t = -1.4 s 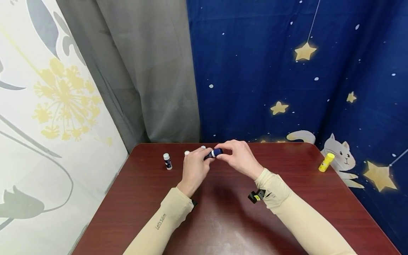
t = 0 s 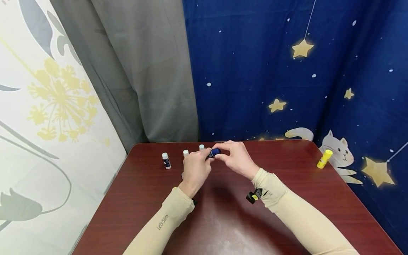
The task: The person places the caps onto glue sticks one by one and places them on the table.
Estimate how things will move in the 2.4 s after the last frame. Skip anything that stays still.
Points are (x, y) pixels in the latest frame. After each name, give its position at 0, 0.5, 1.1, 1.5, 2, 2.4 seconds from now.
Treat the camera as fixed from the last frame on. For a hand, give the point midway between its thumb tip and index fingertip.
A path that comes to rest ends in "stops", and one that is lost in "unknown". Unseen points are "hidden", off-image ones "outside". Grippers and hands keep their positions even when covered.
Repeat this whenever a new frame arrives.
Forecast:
dark blue glue stick: (209, 155) (211, 155) (212, 153) (215, 152) (228, 149) (249, 143)
dark blue glue stick cap: (215, 152) (216, 152) (219, 149) (225, 147) (239, 143) (260, 137)
right hand: (210, 154) (210, 155) (213, 151) (220, 148) (233, 144) (254, 139)

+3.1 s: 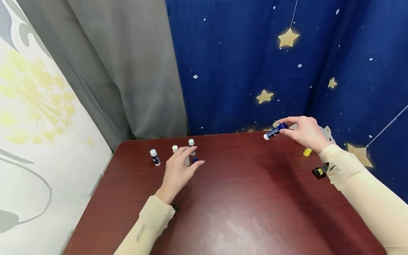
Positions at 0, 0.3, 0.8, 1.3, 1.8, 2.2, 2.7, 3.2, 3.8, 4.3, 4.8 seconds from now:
dark blue glue stick: (272, 132) (280, 136) (291, 140) (295, 144) (300, 148) (299, 149) (299, 149) (300, 150) (303, 151) stops
dark blue glue stick cap: (282, 127) (289, 129) (299, 133) (302, 137) (304, 140) (304, 141) (304, 140) (304, 141) (307, 144) stops
left hand: (197, 155) (196, 156) (196, 158) (193, 159) (192, 162) (190, 162) (189, 163) (187, 162) (188, 159) (189, 155) (188, 154)
right hand: (276, 127) (285, 131) (293, 134) (297, 138) (299, 141) (299, 142) (299, 142) (299, 142) (292, 131) (276, 125) (253, 132)

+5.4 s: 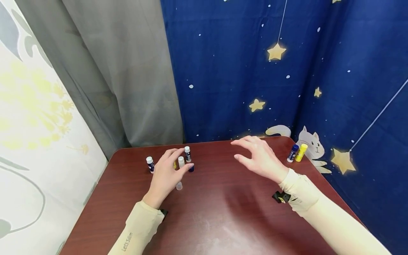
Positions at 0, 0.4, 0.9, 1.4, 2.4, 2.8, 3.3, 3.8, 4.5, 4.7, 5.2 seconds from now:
dark blue glue stick: (151, 165) (151, 165) (151, 165) (151, 165) (151, 165) (151, 165) (152, 165) (152, 165) (150, 158) (149, 154) (152, 145)
left hand: (185, 158) (188, 158) (188, 160) (165, 146) (146, 152) (149, 156) (149, 162) (150, 164) (148, 158) (148, 154) (152, 144)
right hand: (229, 151) (222, 155) (221, 159) (225, 162) (226, 170) (226, 172) (226, 175) (227, 176) stops

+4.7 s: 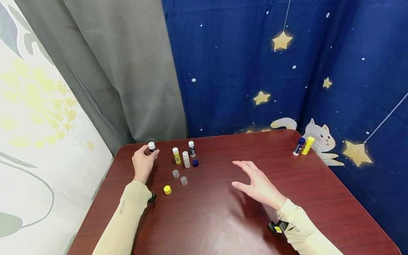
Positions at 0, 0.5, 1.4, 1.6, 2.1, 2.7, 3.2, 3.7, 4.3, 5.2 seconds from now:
dark blue glue stick: (153, 150) (155, 141) (181, 149) (187, 155) (190, 161) (184, 164) (182, 164) (179, 166) (178, 166) (183, 163)
left hand: (152, 150) (155, 140) (181, 147) (187, 152) (190, 162) (184, 163) (182, 163) (179, 166) (179, 166) (183, 163)
right hand: (229, 174) (229, 175) (230, 175) (231, 176) (218, 162) (195, 156) (189, 162) (189, 168) (189, 168) (192, 158)

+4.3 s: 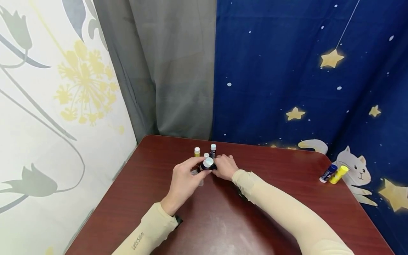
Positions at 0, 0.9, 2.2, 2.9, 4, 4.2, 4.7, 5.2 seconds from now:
dark blue glue stick: (205, 166) (209, 163) (214, 164) (211, 161) (221, 166) (223, 168) stops
dark blue glue stick cap: hidden (221, 158) (253, 154) (273, 160) (258, 158) (253, 160) (244, 164) (238, 165)
left hand: (205, 166) (209, 163) (215, 164) (213, 160) (222, 166) (223, 166) stops
right hand: (209, 168) (214, 159) (244, 155) (266, 161) (249, 159) (245, 160) (236, 164) (232, 165)

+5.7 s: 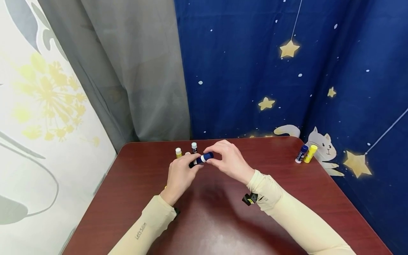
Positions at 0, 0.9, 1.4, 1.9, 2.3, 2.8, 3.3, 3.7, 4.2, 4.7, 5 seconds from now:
dark blue glue stick: (198, 161) (199, 161) (200, 161) (202, 162) (202, 163) (202, 163) (204, 162) (217, 155) (230, 149) (249, 142) (259, 140)
dark blue glue stick cap: (208, 156) (209, 157) (209, 157) (209, 159) (209, 161) (209, 161) (213, 157) (227, 148) (239, 143) (258, 136) (267, 134)
right hand: (201, 157) (202, 158) (202, 159) (203, 160) (203, 162) (202, 161) (207, 158) (219, 150) (233, 144) (252, 138) (260, 136)

